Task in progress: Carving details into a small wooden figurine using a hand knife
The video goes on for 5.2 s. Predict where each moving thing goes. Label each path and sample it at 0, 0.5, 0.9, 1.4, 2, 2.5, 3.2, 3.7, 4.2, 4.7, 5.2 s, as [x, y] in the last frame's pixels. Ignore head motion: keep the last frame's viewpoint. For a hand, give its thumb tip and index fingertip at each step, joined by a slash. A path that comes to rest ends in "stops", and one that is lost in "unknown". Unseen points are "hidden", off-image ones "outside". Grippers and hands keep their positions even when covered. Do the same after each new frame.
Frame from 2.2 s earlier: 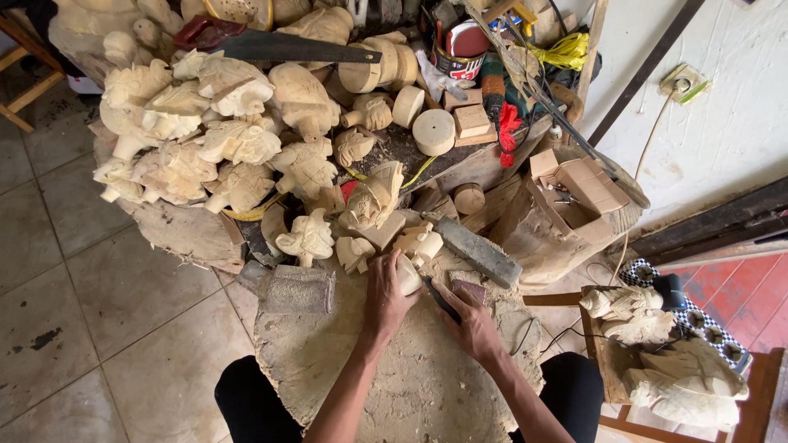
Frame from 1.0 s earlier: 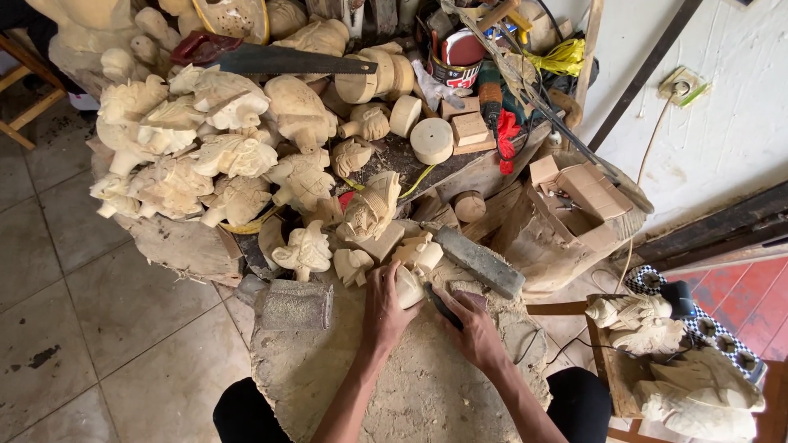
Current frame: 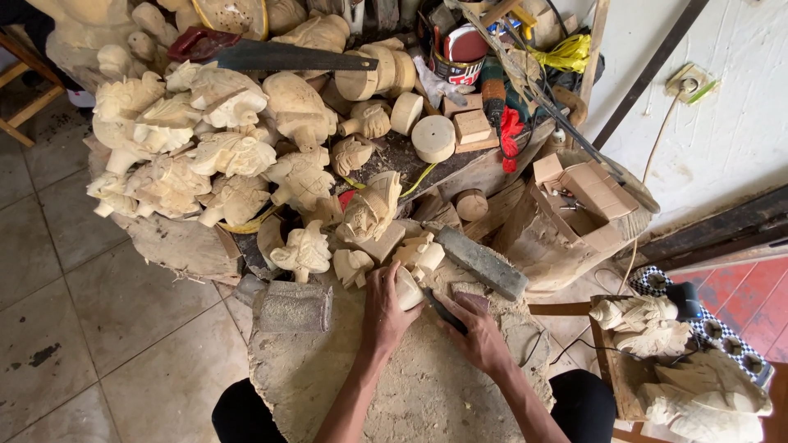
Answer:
right hand: [443, 321]/[436, 291] [441, 313]/[438, 283] [442, 317]/[438, 286] [445, 321]/[443, 290] [442, 326]/[438, 295] [442, 322]/[438, 291] [443, 328]/[440, 297] [435, 319]/[430, 287] [427, 319]/[424, 286] stops

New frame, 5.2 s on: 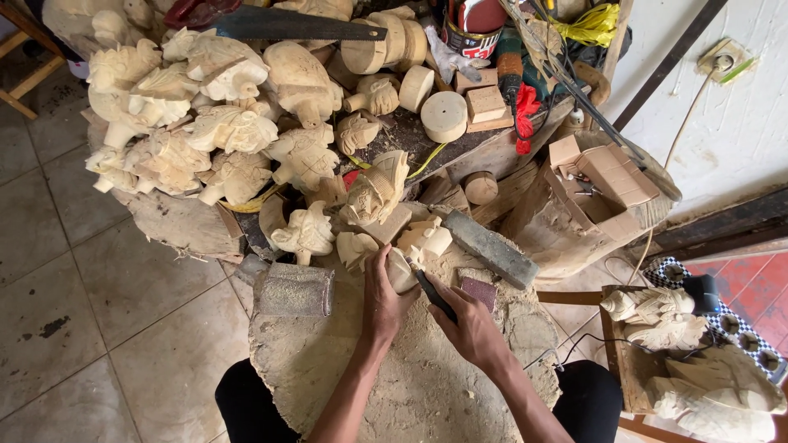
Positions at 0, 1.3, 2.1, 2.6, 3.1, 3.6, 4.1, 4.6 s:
dark-handled carving knife: [432, 293] [437, 300] [441, 302] [443, 296] [445, 290] [441, 280] [445, 272] [447, 274]
left hand: [421, 281]/[387, 246] [428, 285]/[402, 246] [428, 287]/[399, 245] [435, 288]/[404, 246] [428, 291]/[404, 247] [429, 293]/[400, 245] stops
right hand: [430, 306]/[426, 270] [436, 313]/[432, 276] [440, 318]/[436, 281] [442, 310]/[435, 276] [447, 306]/[436, 280] [446, 294]/[432, 272] [447, 284]/[434, 260] [449, 286]/[431, 263]

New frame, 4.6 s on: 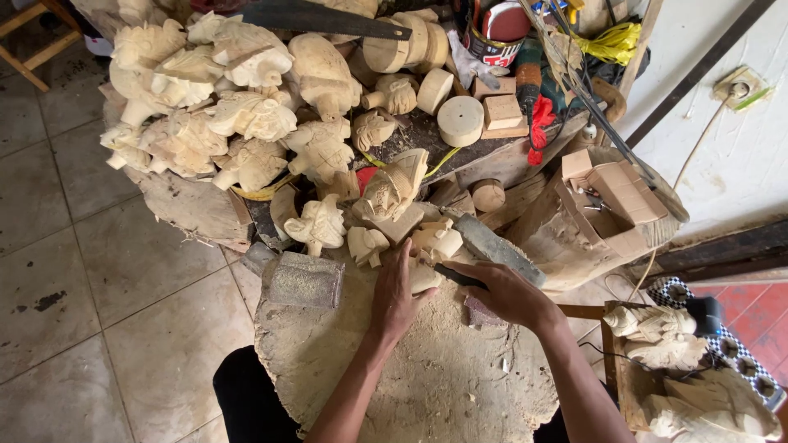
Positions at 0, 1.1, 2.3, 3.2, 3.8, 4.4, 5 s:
small pale wooden figurine: [424, 273] [426, 271] [425, 270] [425, 269] [425, 271] [425, 273] [432, 256]
dark-handled carving knife: [458, 276] [465, 258] [471, 268] [471, 266] [470, 264] [468, 268] [478, 264]
left hand: [439, 293]/[410, 242] [438, 293]/[413, 243] [439, 292]/[414, 242] [440, 292]/[414, 241] [439, 291]/[415, 242] [430, 294]/[418, 252] [430, 282]/[430, 232]
right hand: [460, 287]/[442, 264] [480, 265]/[459, 250] [484, 281]/[461, 266] [485, 277]/[459, 261] [487, 275]/[461, 261] [483, 278]/[462, 263] [487, 279]/[473, 249]

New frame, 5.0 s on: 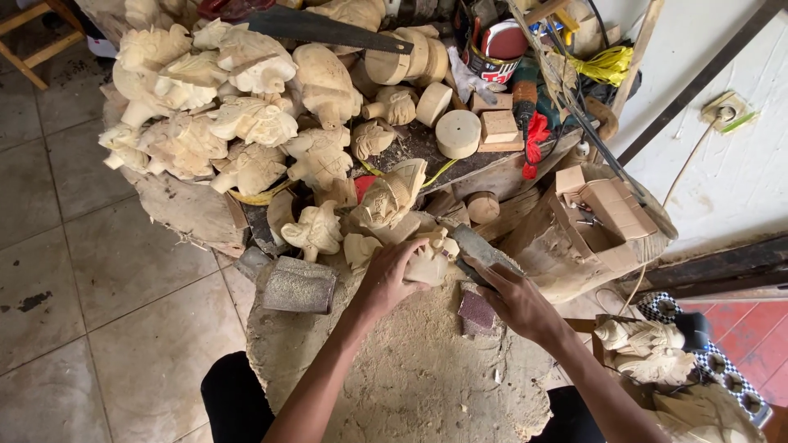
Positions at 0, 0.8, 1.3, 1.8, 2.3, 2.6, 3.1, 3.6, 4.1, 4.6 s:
dark-handled carving knife: [473, 273] [468, 290] [462, 288] [465, 287] [464, 290] [458, 294] [456, 296] [454, 290] [457, 286] [465, 281]
left hand: [425, 291]/[426, 240] [431, 297]/[428, 258] [427, 292]/[425, 251] [430, 300]/[429, 246] [431, 301]/[426, 247] [432, 299]/[421, 260] stops
right hand: [481, 288]/[468, 258] [479, 309]/[468, 282] [476, 308]/[466, 281] [477, 307]/[466, 281] [472, 304]/[464, 278] [465, 309]/[456, 284] [461, 310]/[449, 285] [459, 305]/[445, 279] [464, 302]/[454, 276] [466, 296]/[458, 265]

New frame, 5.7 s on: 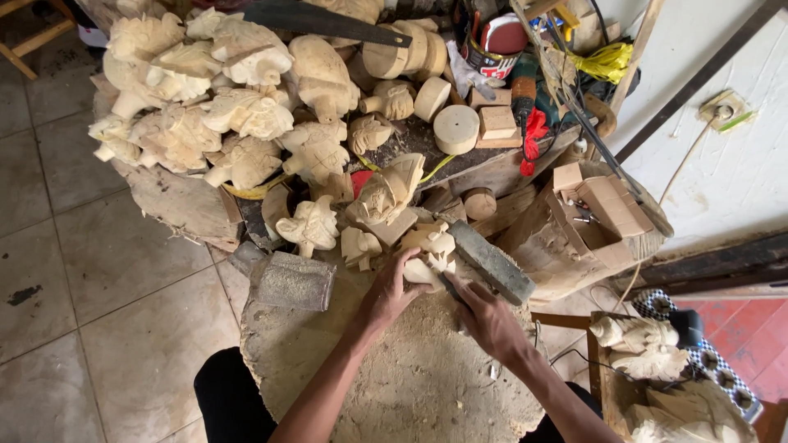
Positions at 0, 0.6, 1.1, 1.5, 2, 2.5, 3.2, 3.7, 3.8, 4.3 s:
left hand: [432, 289]/[417, 251] [433, 289]/[417, 248] [431, 290]/[416, 249] [432, 289]/[415, 247] [431, 289]/[413, 247] [433, 290]/[414, 246] [431, 289]/[414, 249] [427, 282]/[407, 248] [427, 281]/[407, 248] [420, 275]/[397, 246]

